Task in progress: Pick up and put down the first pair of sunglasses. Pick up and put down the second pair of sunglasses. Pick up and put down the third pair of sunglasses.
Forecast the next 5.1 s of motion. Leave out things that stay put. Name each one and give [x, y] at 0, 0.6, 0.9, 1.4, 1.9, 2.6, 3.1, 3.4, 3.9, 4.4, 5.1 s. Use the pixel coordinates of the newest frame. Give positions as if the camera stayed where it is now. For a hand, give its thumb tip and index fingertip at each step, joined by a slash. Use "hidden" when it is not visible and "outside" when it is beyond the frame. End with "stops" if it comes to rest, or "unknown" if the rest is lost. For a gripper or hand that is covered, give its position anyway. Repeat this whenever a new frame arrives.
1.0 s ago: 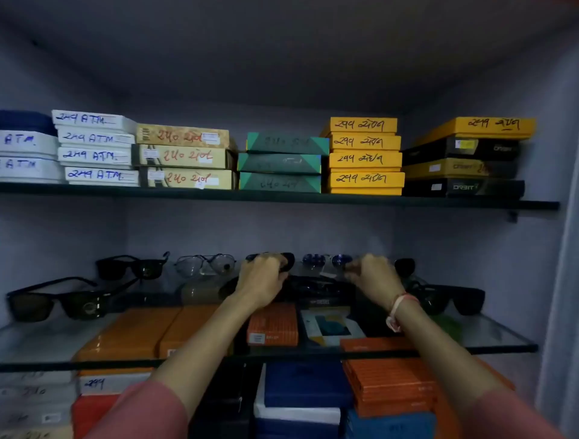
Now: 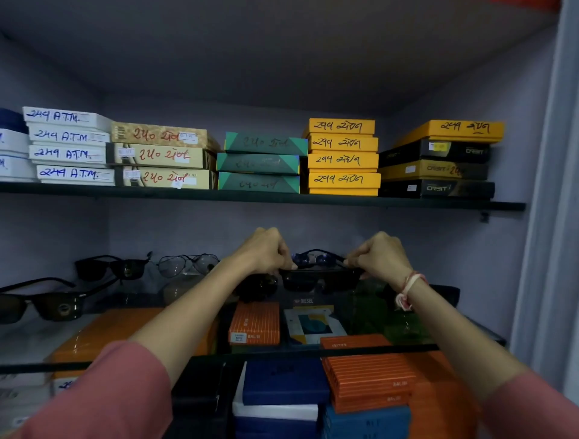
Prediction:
black sunglasses: [320, 279] [338, 295] [338, 297] [333, 295] stops
dark-framed sunglasses: [256, 287] [256, 287] [256, 287] [256, 287] [205, 287] [213, 283] [223, 285] [211, 276] [213, 268] [232, 288] [247, 295]
brown-tinted sunglasses: hidden [221, 288] [221, 288] [207, 288] [194, 289] [187, 277] [185, 277] [194, 274] hidden hidden hidden
left hand: [295, 266]/[288, 265] [302, 273]/[293, 280] [302, 276]/[293, 281] [248, 258]/[238, 262] [214, 290]/[206, 288] [184, 278]/[182, 272] [169, 285]/[164, 276] [212, 251]/[203, 256] [215, 271]/[206, 269] [214, 279]/[212, 278] [232, 275]/[215, 279]
right hand: [346, 262]/[347, 261] [359, 277]/[374, 278] [361, 279]/[379, 276] [309, 260]/[316, 262] [247, 270]/[240, 261] [240, 262]/[242, 259] [255, 291]/[251, 280] [241, 285]/[248, 275] [242, 254]/[260, 267] [271, 270]/[282, 269] [283, 265]/[289, 260]

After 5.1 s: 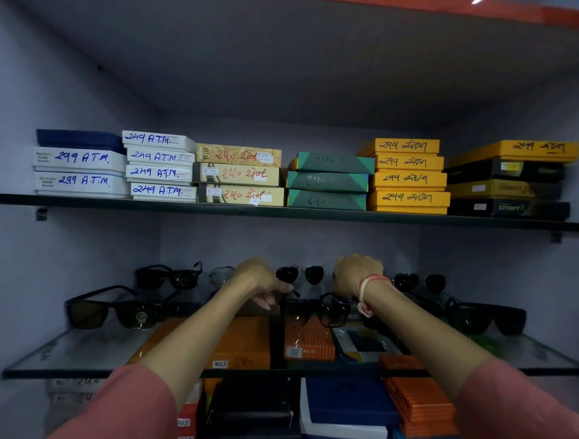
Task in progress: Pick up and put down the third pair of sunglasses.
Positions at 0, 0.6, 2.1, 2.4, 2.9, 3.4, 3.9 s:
brown-tinted sunglasses: hidden [238, 289] [222, 295] [219, 303] [221, 310] [223, 308] [226, 311]
left hand: [292, 289]/[275, 292] [228, 304]/[221, 288] [190, 269]/[178, 275] [190, 284]/[174, 288] [194, 292]/[178, 289] [248, 286]/[245, 279] [244, 300]/[244, 295]
right hand: [340, 281]/[344, 275] [263, 292]/[260, 282] [259, 271]/[269, 270] [262, 275]/[267, 277] [262, 287]/[263, 287] [307, 290]/[309, 284] [321, 302]/[318, 298]

